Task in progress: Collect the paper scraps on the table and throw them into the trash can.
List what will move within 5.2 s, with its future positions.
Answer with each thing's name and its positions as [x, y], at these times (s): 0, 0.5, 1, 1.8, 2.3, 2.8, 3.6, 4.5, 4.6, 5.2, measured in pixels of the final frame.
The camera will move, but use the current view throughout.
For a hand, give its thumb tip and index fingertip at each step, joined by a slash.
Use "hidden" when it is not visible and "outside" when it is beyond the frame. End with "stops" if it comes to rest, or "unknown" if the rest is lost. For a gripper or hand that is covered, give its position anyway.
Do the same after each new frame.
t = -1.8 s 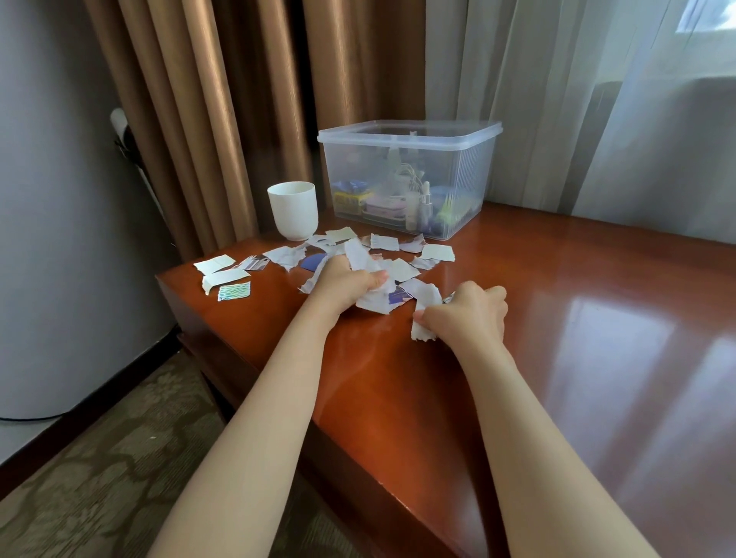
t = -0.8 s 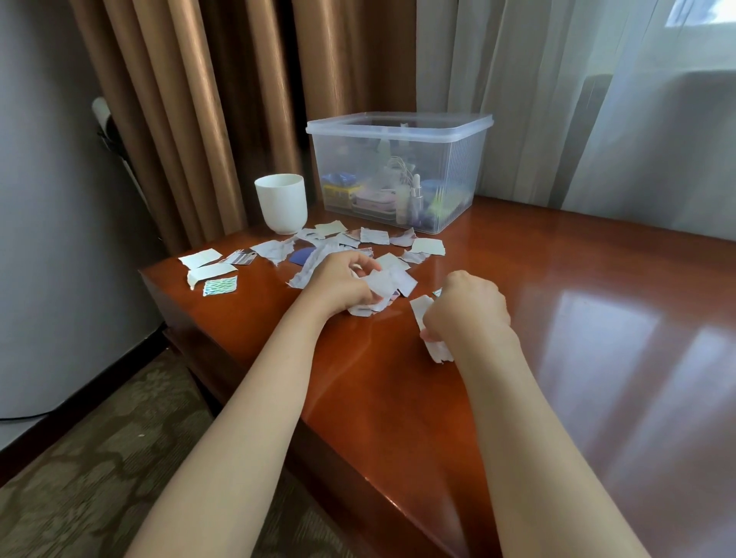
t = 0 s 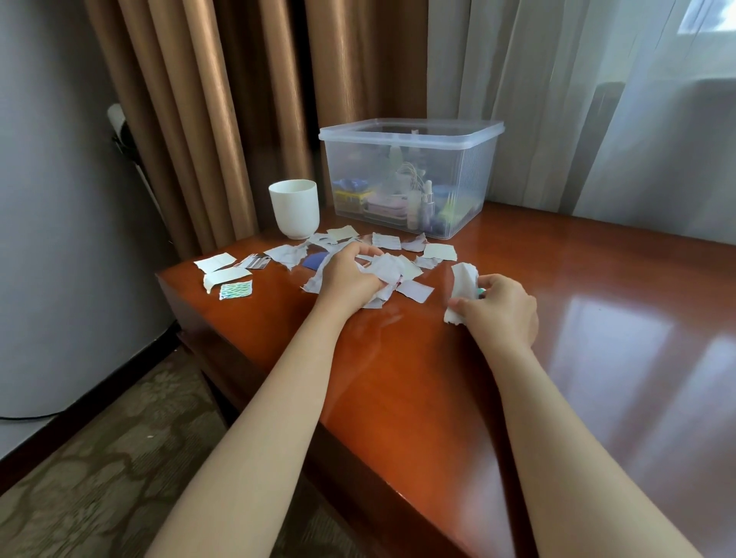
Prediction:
bunch of torn paper scraps: [462, 290] [463, 314] [475, 303] [442, 280] [444, 276] [483, 259] [456, 258] [496, 243] stops
left hand: [384, 273]/[377, 246] [400, 280]/[394, 251] [400, 282]/[398, 251] [430, 293]/[429, 254] [441, 296]/[455, 251] [446, 252]/[453, 223] [421, 259]/[420, 228] [446, 239]/[427, 231] [454, 259]/[445, 250] [455, 266]/[440, 254]
right hand: [451, 292]/[477, 275] [474, 309]/[500, 294] [470, 301]/[490, 287] [436, 270]/[430, 264] [437, 272]/[434, 265] [485, 250]/[500, 245] [457, 270]/[464, 261] [498, 253]/[501, 236] stops

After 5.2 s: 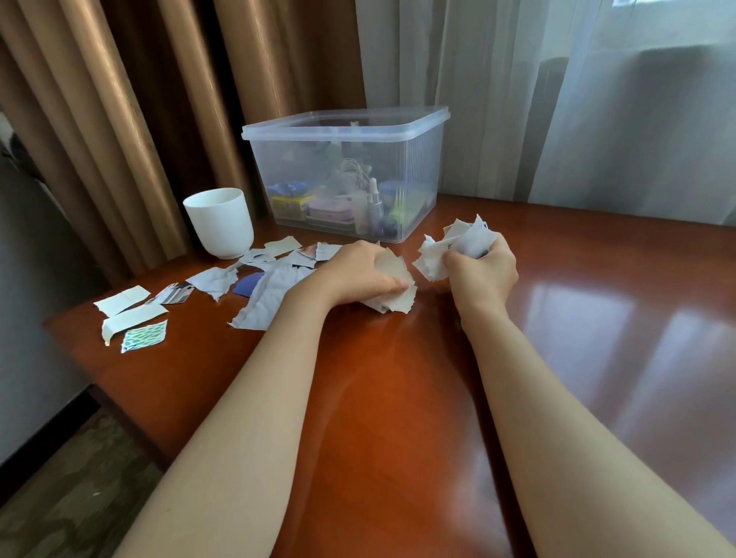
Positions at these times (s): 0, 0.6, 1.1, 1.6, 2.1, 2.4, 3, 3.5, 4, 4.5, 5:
bunch of torn paper scraps: [457, 245] [461, 242] [432, 246] [412, 252] [439, 245] [437, 245] [432, 248] [391, 260] stops
left hand: [411, 277]/[393, 263] [415, 281]/[407, 264] [403, 230]/[405, 217] [417, 257]/[407, 242] [397, 269]/[382, 244] [387, 263]/[388, 252] [366, 254]/[359, 238] [301, 292]/[274, 271] [307, 264]/[277, 255] [320, 266]/[301, 260] [337, 251]/[328, 252]
right hand: [458, 251]/[463, 234] [457, 253]/[462, 235] [425, 268]/[431, 244] [416, 231]/[398, 235] [436, 250]/[443, 234] [435, 252]/[447, 236] [429, 251]/[440, 236] [391, 262]/[407, 234] [387, 266]/[400, 235] stops

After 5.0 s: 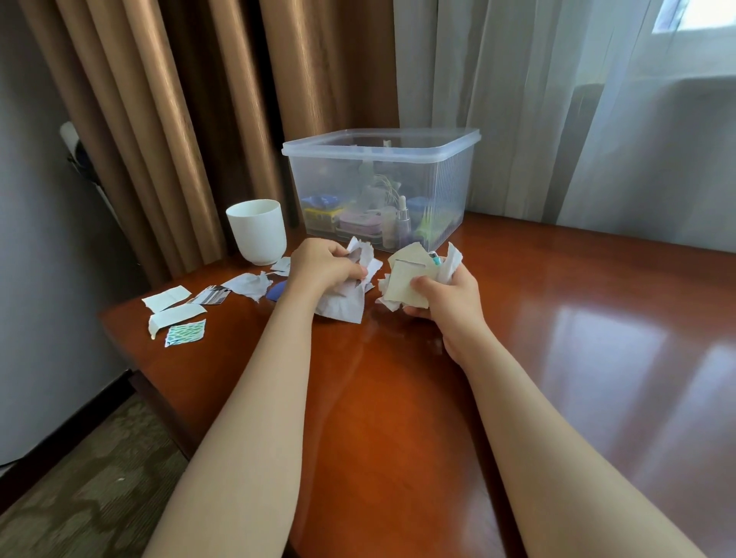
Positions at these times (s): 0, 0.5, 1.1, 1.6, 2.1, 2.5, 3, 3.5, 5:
bunch of torn paper scraps: [415, 274] [417, 269] [428, 281] [456, 295] [527, 343] [652, 417] outside hidden hidden
left hand: [365, 263]/[356, 264] [408, 258]/[410, 244] [440, 269]/[411, 243] [462, 287]/[439, 265] [515, 350]/[526, 336] [640, 426]/[652, 405] outside unknown
right hand: [415, 278]/[427, 251] [425, 277]/[430, 248] [435, 273]/[428, 257] [463, 292]/[462, 278] [542, 342]/[541, 321] [676, 421]/[670, 397] outside unknown

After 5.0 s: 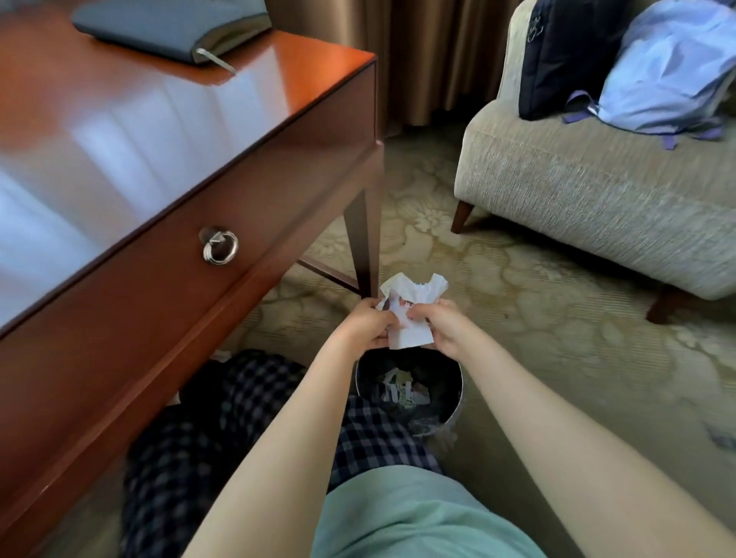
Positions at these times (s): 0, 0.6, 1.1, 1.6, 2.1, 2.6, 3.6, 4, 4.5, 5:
bunch of torn paper scraps: [408, 308] [409, 368] [396, 387] [396, 387] [396, 387] [396, 387] hidden hidden hidden hidden
left hand: [399, 322]/[388, 305] [403, 370]/[385, 352] [388, 353]/[383, 331] [350, 284]/[353, 260] [306, 186]/[302, 139] [20, 136]/outside outside unknown
right hand: [407, 318]/[408, 305] [414, 373]/[418, 365] [427, 358]/[435, 346] [396, 296]/[393, 267] [335, 212]/[324, 172] [188, 116]/[157, 64] outside unknown

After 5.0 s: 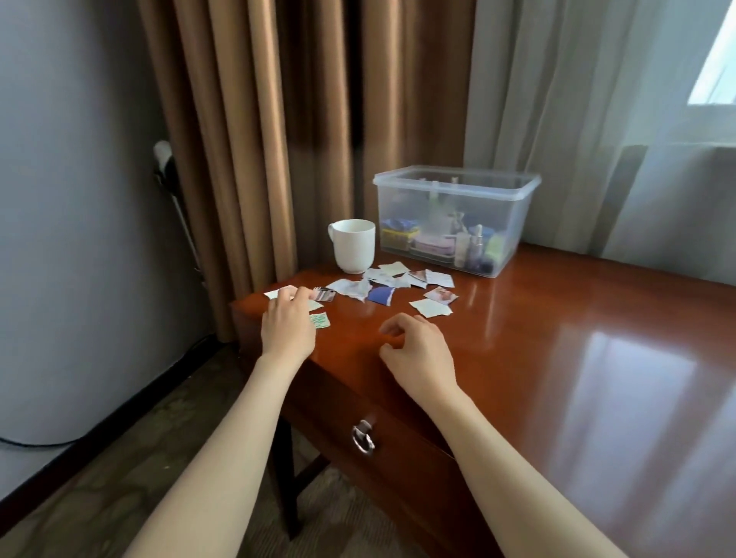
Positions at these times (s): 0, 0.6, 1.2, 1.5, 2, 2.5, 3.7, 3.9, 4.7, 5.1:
bunch of white and colored paper scraps: [362, 289] [362, 289] [337, 333] [380, 297] [425, 302] [394, 318] [366, 327] [363, 328] [361, 335] [408, 292]
left hand: [313, 311]/[307, 285] [299, 298]/[283, 278] [301, 295]/[287, 277] [303, 293]/[303, 282] [333, 309]/[336, 290] [340, 304]/[332, 276] [324, 267]/[300, 252] [325, 265]/[301, 254] [331, 277]/[312, 264] [334, 281]/[319, 264]
right hand: [384, 339]/[377, 325] [306, 312]/[330, 302] [327, 329]/[337, 316] [370, 296]/[380, 290] [412, 298]/[433, 293] [382, 309]/[409, 300] [377, 325]/[361, 296] [371, 327]/[358, 303] [361, 332]/[356, 302] [409, 285]/[422, 273]

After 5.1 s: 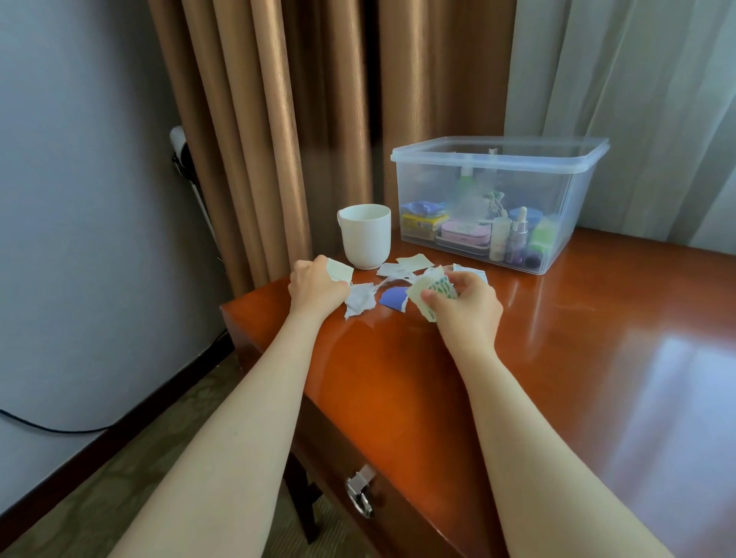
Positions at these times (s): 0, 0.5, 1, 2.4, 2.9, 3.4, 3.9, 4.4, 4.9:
bunch of white and colored paper scraps: [432, 291] [424, 311] [449, 289] [457, 279] [457, 275] [475, 276] [417, 277] [501, 267] [521, 255]
left hand: [342, 279]/[325, 258] [352, 278]/[337, 261] [340, 264]/[321, 246] [407, 304]/[398, 266] [424, 310]/[422, 276] [411, 286]/[415, 267] [425, 290]/[410, 258] [414, 273]/[402, 254] [427, 252]/[413, 249]
right hand: [430, 287]/[447, 270] [435, 307]/[448, 291] [451, 290]/[465, 264] [465, 285]/[472, 267] [472, 284]/[481, 262] [496, 278]/[500, 257] [410, 288]/[425, 258] [502, 291]/[525, 259] [524, 279]/[546, 245]

